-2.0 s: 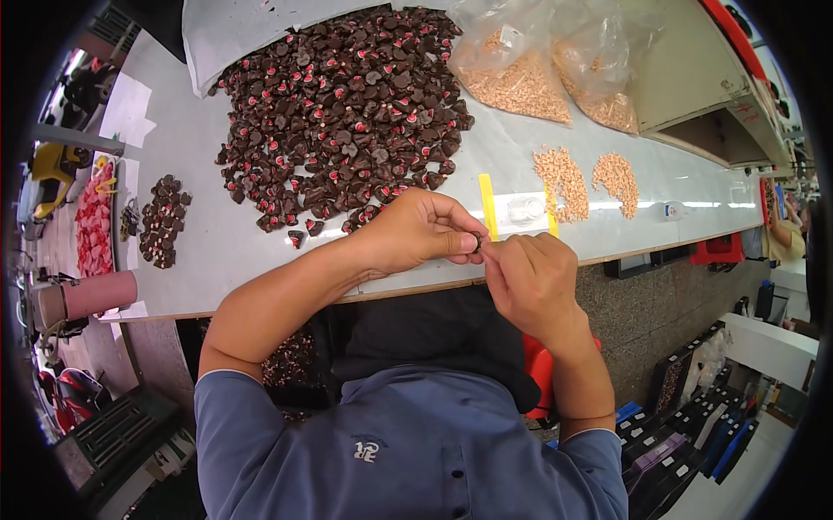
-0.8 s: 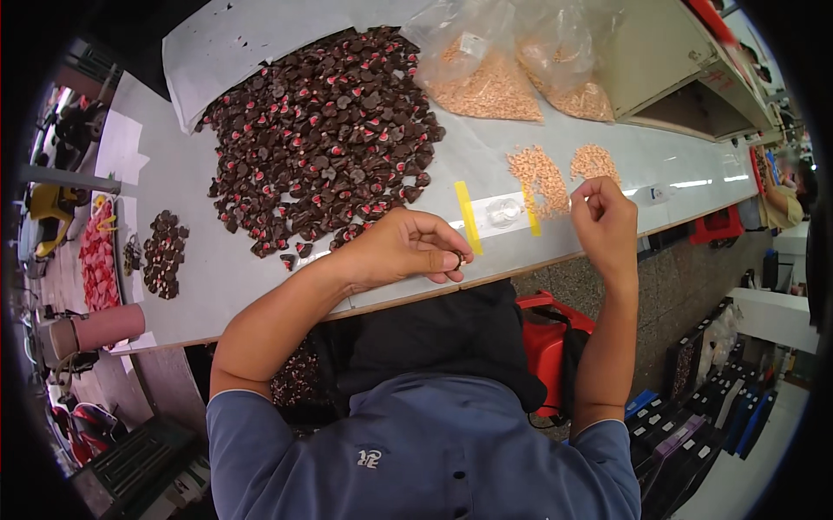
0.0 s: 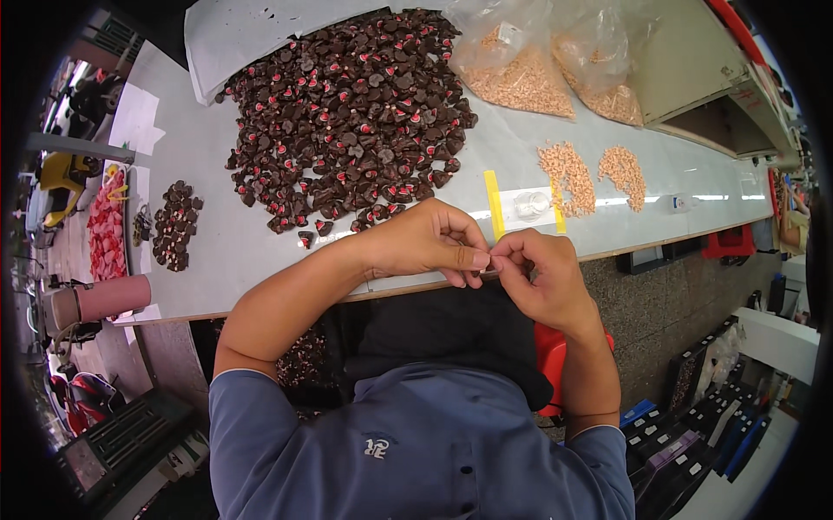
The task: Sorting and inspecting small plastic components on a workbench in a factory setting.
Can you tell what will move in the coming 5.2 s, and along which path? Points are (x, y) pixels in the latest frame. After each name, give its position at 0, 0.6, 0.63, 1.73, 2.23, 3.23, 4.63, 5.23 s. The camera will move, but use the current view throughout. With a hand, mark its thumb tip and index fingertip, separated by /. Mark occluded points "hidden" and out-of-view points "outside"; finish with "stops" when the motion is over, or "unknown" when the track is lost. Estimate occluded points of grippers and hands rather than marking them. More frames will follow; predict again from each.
left hand: (487, 259)/(483, 263) (489, 258)/(496, 255) (489, 258)/(496, 254) (485, 244)/(495, 239) (484, 251)/(491, 248) (205, 186)/(201, 176) (369, 248)/(306, 156) (395, 225)/(365, 169)
right hand: (500, 259)/(501, 253) (558, 214)/(560, 213) (558, 212)/(561, 211) (506, 242)/(508, 241) (501, 243)/(516, 228) (623, 191)/(623, 186) (620, 192)/(621, 188) (614, 194)/(618, 189)

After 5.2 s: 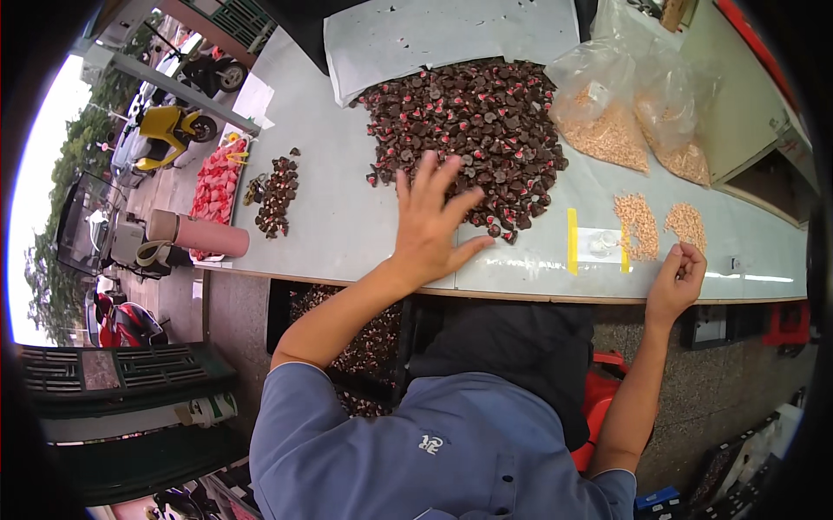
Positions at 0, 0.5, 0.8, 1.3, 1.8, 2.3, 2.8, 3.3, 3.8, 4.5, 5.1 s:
small dark brown plastic piece: (495, 230) (512, 239) (512, 245) (533, 264) (555, 284) hidden hidden hidden hidden (567, 271) (564, 269)
tiny beige plastic insert: hidden hidden hidden hidden (644, 260) (577, 279) (563, 280) (561, 287) hidden hidden (571, 270)
left hand: (489, 240)/(474, 186) (513, 254)/(506, 233) (513, 258)/(509, 240) (528, 279)/(538, 265) (554, 282)/(564, 280) (557, 283)/(562, 283) (559, 282)/(561, 282) (556, 289)/(554, 291) (558, 288)/(566, 287) (564, 272)/(573, 271) (560, 269)/(568, 267)
right hand: (678, 248)/(682, 244) (678, 247)/(681, 245) (678, 247)/(680, 244) (670, 255)/(670, 250) (649, 265)/(652, 261) (585, 283)/(591, 272) (579, 282)/(584, 270) (568, 291)/(572, 286) (612, 269)/(612, 265) (625, 250)/(625, 248) (583, 275)/(585, 270)

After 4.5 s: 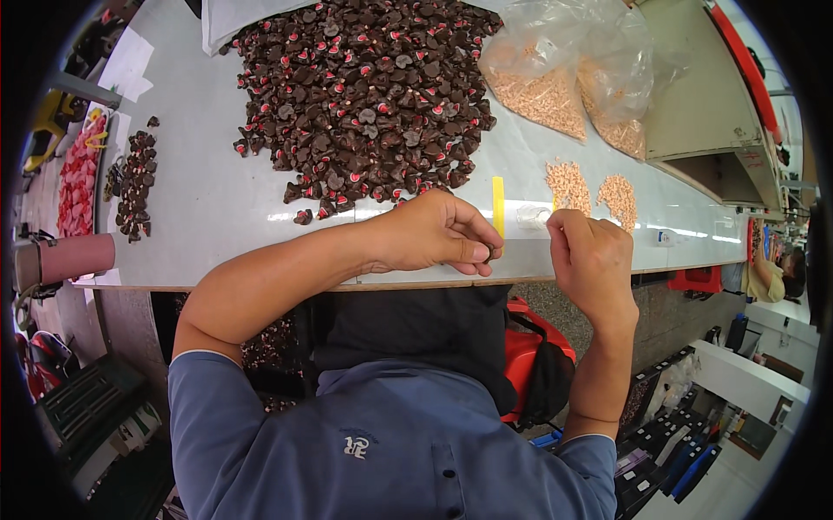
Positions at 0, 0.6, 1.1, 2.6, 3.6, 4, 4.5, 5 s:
small dark brown plastic piece: (492, 252) (489, 250) (485, 248) hidden (487, 268) (482, 273) (486, 266) (489, 259)
right hand: (560, 228)/(562, 228) (512, 256)/(515, 252) (506, 256)/(508, 253) (598, 200)/(600, 204) (499, 258)/(504, 258) (495, 266)/(499, 263) (514, 260)/(518, 259) (560, 227)/(566, 230)

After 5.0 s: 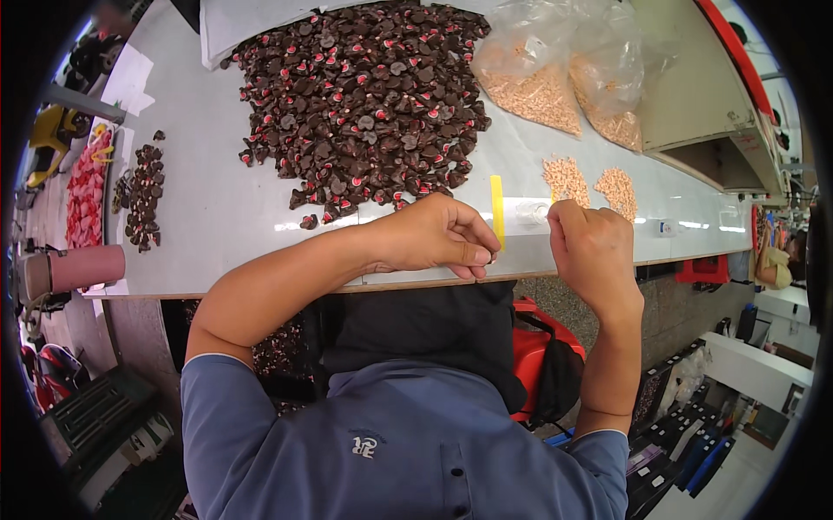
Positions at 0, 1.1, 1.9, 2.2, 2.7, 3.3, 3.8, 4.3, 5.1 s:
small dark brown plastic piece: (491, 256) (487, 252) (489, 243) (242, 148) hidden hidden hidden hidden hidden
small dark brown plastic piece: (308, 222) (308, 222) (308, 222) (308, 222) (308, 222) (398, 255) hidden hidden hidden
tiny beige plastic insert: hidden hidden hidden hidden hidden hidden (564, 222) (541, 233) (487, 258)
left hand: (489, 256)/(496, 249) (484, 250)/(493, 246) (481, 241)/(489, 229) (254, 154)/(245, 126) (269, 210)/(257, 189) (387, 241)/(394, 236) (476, 242)/(479, 242) (481, 257)/(482, 257) (484, 263)/(481, 261)
right hand: (559, 222)/(565, 223) (507, 249)/(511, 251) (625, 220)/(626, 220) (621, 216)/(623, 214) (616, 211)/(619, 210) (594, 215)/(593, 214) (572, 224)/(577, 226) (552, 243)/(556, 246) (503, 260)/(507, 255)

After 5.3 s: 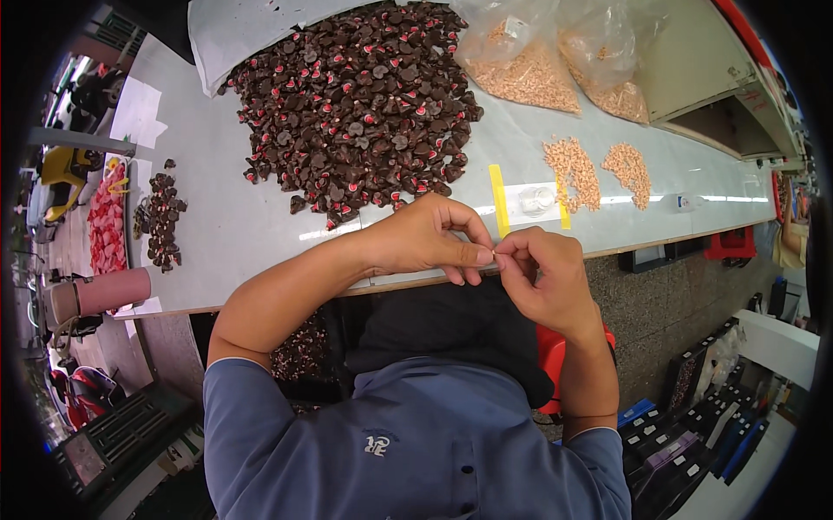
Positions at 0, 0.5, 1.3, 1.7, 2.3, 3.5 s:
tiny beige plastic insert: (495, 252) (499, 247) (504, 240) (507, 237) (491, 243) (488, 249)
left hand: (489, 258)/(487, 256) (491, 254)/(489, 255) (489, 250)/(500, 240) (488, 241)/(498, 233) (485, 239)/(494, 233) (481, 250)/(493, 242)
right hand: (505, 256)/(506, 250) (512, 249)/(513, 247) (564, 204)/(562, 201) (521, 238)/(523, 238) (506, 247)/(504, 247) (606, 163)/(609, 163)

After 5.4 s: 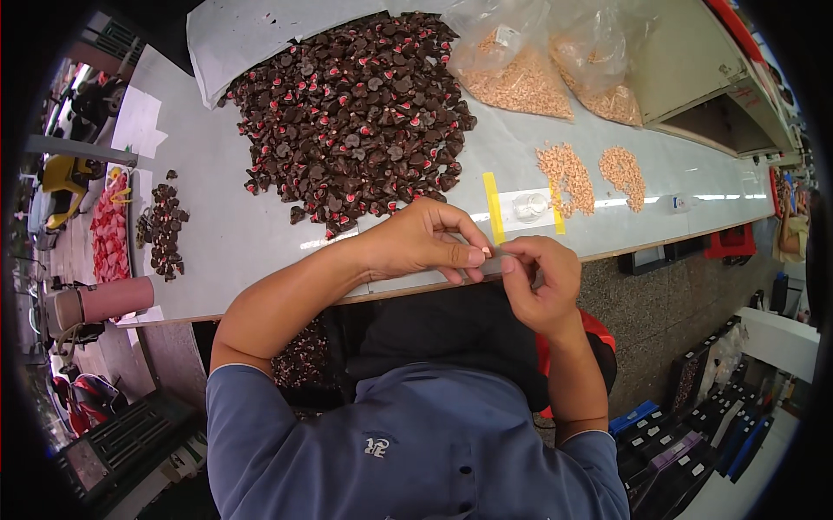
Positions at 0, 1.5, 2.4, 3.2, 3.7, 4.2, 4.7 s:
left hand: (480, 255)/(485, 255) (485, 250)/(497, 246) (483, 245)/(492, 240) (479, 249)/(488, 244) (382, 204)/(385, 165) (190, 223)/(174, 213) (265, 196)/(251, 185)
right hand: (501, 256)/(504, 250) (555, 208)/(556, 207) (500, 243)/(502, 244) (575, 224)/(582, 218) (625, 200)/(632, 195) (615, 193)/(620, 188) (614, 193)/(619, 188)

